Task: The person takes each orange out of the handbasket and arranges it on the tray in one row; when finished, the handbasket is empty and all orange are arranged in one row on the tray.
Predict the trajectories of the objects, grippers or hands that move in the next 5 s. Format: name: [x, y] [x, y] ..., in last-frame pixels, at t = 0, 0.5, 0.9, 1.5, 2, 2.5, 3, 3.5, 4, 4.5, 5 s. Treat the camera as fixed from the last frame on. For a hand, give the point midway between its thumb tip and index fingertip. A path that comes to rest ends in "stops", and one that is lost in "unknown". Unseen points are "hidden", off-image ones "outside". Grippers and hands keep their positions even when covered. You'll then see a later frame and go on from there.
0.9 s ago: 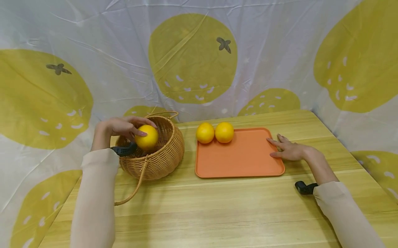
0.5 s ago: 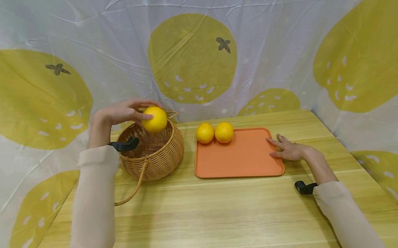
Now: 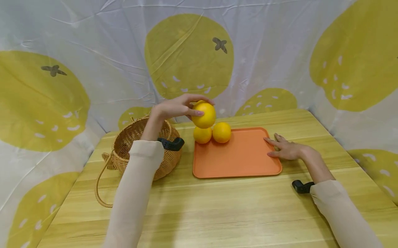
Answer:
orange: [204, 115] [235, 127] [245, 134] [248, 135] [247, 134] stops
left hand: [204, 110] [239, 125] [250, 132] [251, 130] [249, 128] [247, 125] [246, 128] [249, 129] [247, 126] stops

